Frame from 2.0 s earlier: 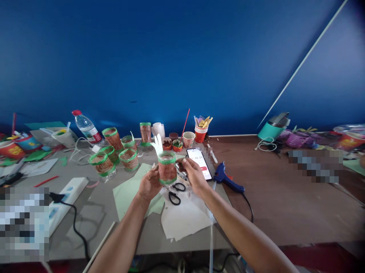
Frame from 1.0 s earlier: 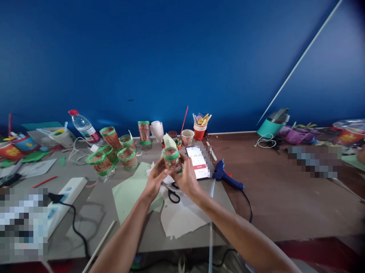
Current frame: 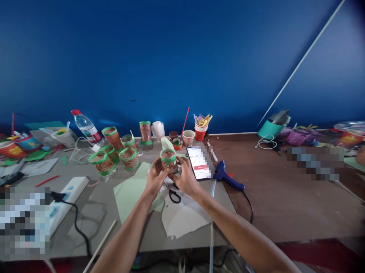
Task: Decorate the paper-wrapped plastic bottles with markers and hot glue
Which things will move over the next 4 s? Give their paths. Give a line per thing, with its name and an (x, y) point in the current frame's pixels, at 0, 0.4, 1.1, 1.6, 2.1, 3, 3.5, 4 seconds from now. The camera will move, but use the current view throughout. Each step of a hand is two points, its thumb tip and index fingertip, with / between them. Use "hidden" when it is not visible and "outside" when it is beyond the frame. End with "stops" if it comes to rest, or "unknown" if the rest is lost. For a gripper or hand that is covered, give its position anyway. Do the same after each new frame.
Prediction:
brown paper-wrapped bottle with green trim and pale paper ears: (169, 162) (165, 160) (166, 161) (171, 163) (173, 164) (170, 168) stops
left hand: (170, 168)/(164, 157) (167, 165)/(161, 158) (168, 166)/(164, 158) (171, 168)/(167, 159) (171, 168)/(167, 160) (168, 165)/(168, 164) (167, 165)/(170, 169) (170, 166)/(171, 163)
right hand: (170, 173)/(175, 156) (176, 164)/(178, 173) (177, 162)/(179, 170) (176, 164)/(176, 158) (176, 162)/(176, 159) (174, 165)/(172, 163) stops

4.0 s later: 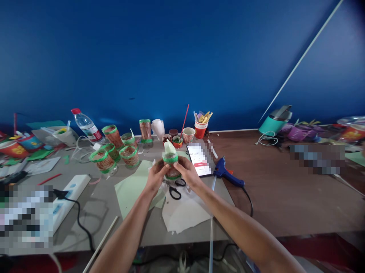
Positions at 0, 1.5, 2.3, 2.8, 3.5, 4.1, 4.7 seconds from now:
brown paper-wrapped bottle with green trim and pale paper ears: (171, 165) hidden (158, 156) stops
black and white marker: hidden (179, 152) (179, 152) (166, 168) (168, 168) (169, 168) (169, 172)
black marker cap: hidden (173, 148) (175, 142) (159, 161) (162, 161) (163, 162) (162, 165)
right hand: (174, 162)/(173, 159) (188, 159)/(184, 152) (174, 163)/(179, 166) (162, 180)/(173, 182) (168, 171)/(167, 173) (169, 167)/(173, 178) (168, 170)/(166, 172)

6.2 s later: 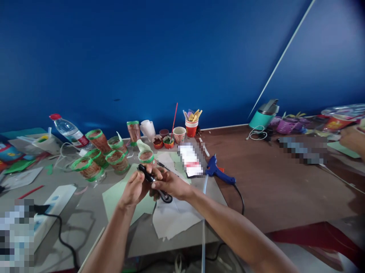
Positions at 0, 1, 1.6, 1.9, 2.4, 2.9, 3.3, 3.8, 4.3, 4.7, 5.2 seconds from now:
brown paper-wrapped bottle with green trim and pale paper ears: (146, 159) (146, 159) (146, 159) (146, 159) (146, 159) (146, 159) (151, 162) (151, 161) (153, 161) stops
black and white marker: (153, 181) (158, 178) (157, 181) (150, 184) (167, 182) (173, 165) (168, 169) (173, 164) (178, 164) (172, 172) (170, 173)
black marker cap: (143, 170) (129, 167) (143, 173) (135, 170) (130, 167) (128, 166) (138, 168) (146, 170) stops
left hand: (143, 174)/(150, 172) (135, 169)/(139, 162) (152, 176)/(154, 172) (142, 172)/(146, 170) (139, 165)/(142, 165) (137, 160)/(136, 161) (147, 163)/(148, 160) (159, 169)/(155, 161) stops
right hand: (151, 185)/(152, 184) (156, 176)/(151, 181) (154, 179)/(158, 188) (158, 173)/(152, 175) (161, 182)/(153, 172) (165, 168)/(165, 155) (161, 175)/(159, 159) (162, 170)/(165, 155) (176, 162)/(167, 155) (165, 173)/(159, 164) (165, 172)/(158, 165)

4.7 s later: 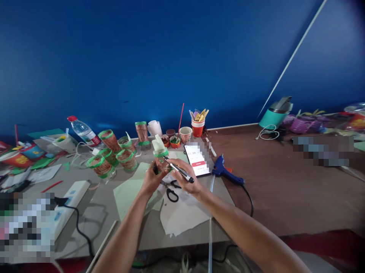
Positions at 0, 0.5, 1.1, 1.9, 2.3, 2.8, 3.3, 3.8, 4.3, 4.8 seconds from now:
black and white marker: (179, 170) (177, 172) (177, 171) (180, 167) (181, 165) (184, 162) (187, 157) stops
right hand: (172, 171)/(167, 163) (172, 170)/(165, 163) (171, 171)/(164, 164) (174, 166)/(170, 159) (175, 162)/(174, 159) (179, 158)/(177, 157) (185, 153)/(182, 154) (186, 151)/(184, 154) (188, 149)/(185, 152) (186, 150)/(183, 153)

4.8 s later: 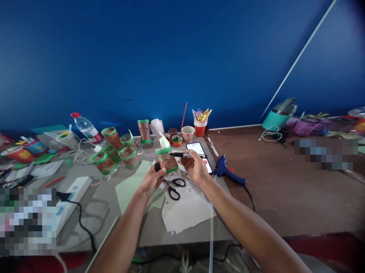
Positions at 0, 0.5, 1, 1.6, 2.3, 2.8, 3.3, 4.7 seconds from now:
black and white marker: (188, 155) (187, 156) (182, 162) (179, 167) stops
left hand: (168, 168)/(170, 161) (169, 166)/(170, 161) (170, 166)/(165, 158) (170, 167)/(162, 157) stops
right hand: (188, 149)/(185, 152) (187, 151)/(183, 153) (178, 161)/(175, 158) (172, 166)/(170, 161) stops

